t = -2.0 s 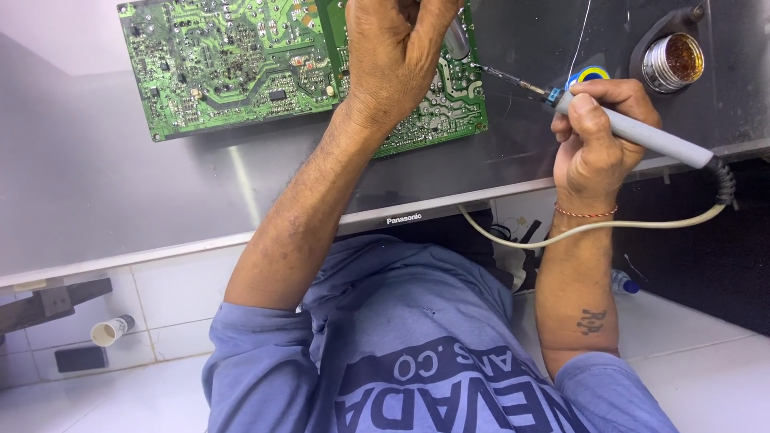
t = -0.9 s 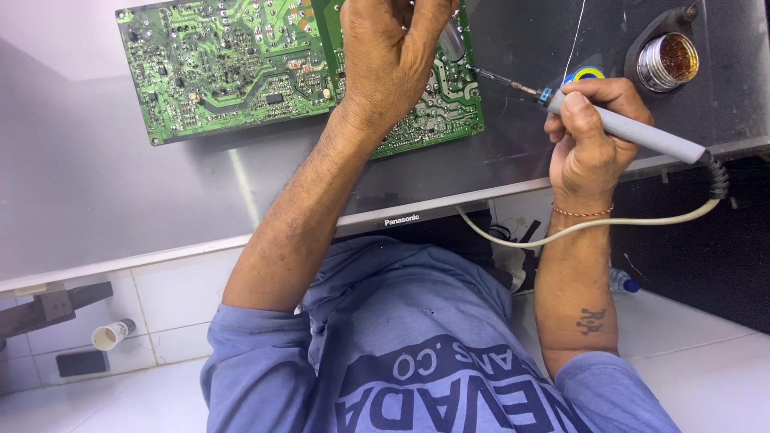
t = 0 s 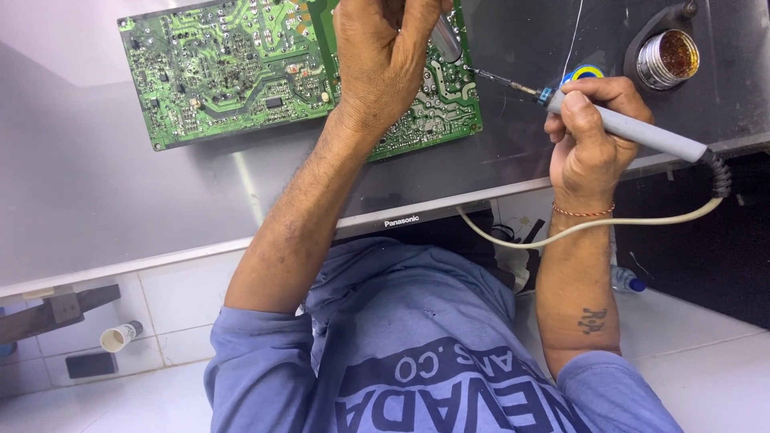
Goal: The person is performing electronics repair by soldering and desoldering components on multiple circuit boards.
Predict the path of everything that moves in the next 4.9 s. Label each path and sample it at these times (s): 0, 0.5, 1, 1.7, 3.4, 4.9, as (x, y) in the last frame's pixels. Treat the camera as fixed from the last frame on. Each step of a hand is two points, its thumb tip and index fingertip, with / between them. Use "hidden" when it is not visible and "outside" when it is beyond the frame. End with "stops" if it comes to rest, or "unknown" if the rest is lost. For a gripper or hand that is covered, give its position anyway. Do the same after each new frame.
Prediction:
silver and blue desoldering pump: (433, 22) (433, 21) (434, 18) (434, 16) outside hidden

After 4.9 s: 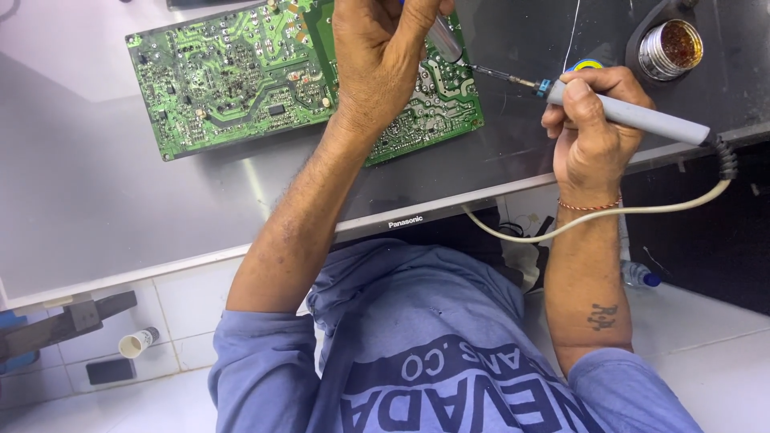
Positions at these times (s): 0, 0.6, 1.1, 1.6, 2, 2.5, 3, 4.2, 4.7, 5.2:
silver and blue desoldering pump: hidden (425, 23) (402, 27) (401, 34) (403, 33) (367, 24) (328, 13) hidden (419, 22) (430, 26)

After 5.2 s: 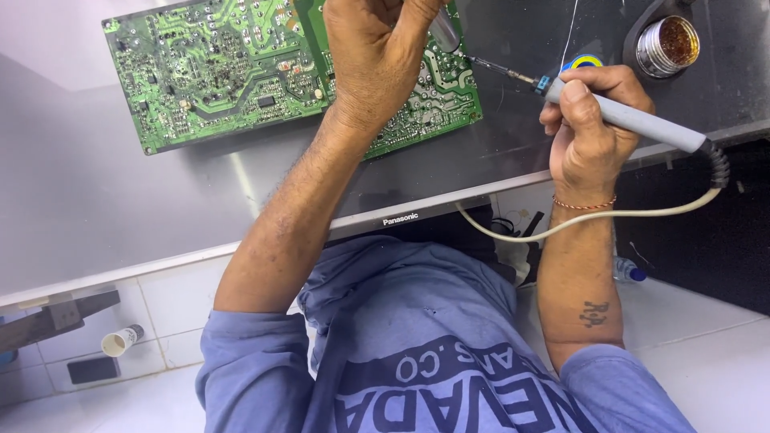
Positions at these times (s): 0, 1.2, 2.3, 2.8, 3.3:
silver and blue desoldering pump: (436, 18) (418, 2) (419, 18) (409, 14) (180, 37)
left hand: outside outside outside outside/(393, 23) outside/(176, 33)

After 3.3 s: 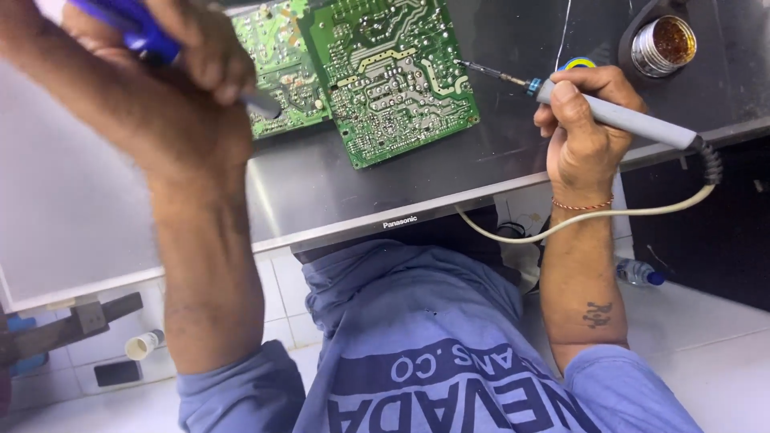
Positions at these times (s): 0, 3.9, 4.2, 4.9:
gray soldering iron: (598, 109) (589, 111) (587, 114) (548, 147)
silver and blue desoldering pump: (180, 58) hidden (436, 41) (414, 37)
right hand: (562, 84)/(558, 84) (554, 87)/(552, 86) (553, 91)/(552, 88) (506, 128)/(517, 113)

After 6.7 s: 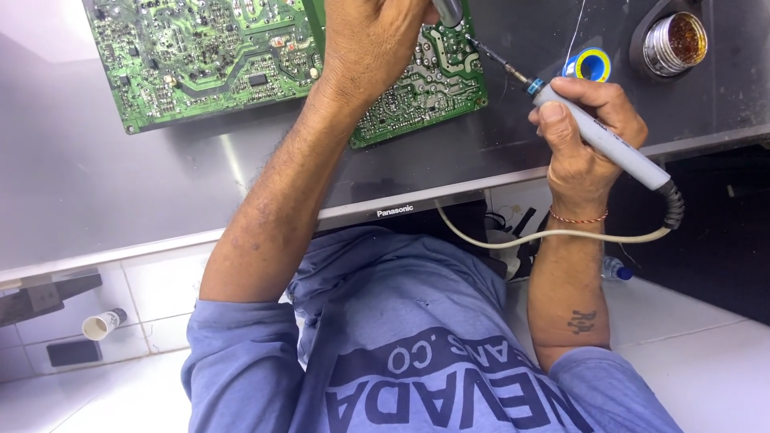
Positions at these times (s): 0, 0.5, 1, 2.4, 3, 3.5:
silver and blue desoldering pump: hidden hidden (449, 1) outside stops

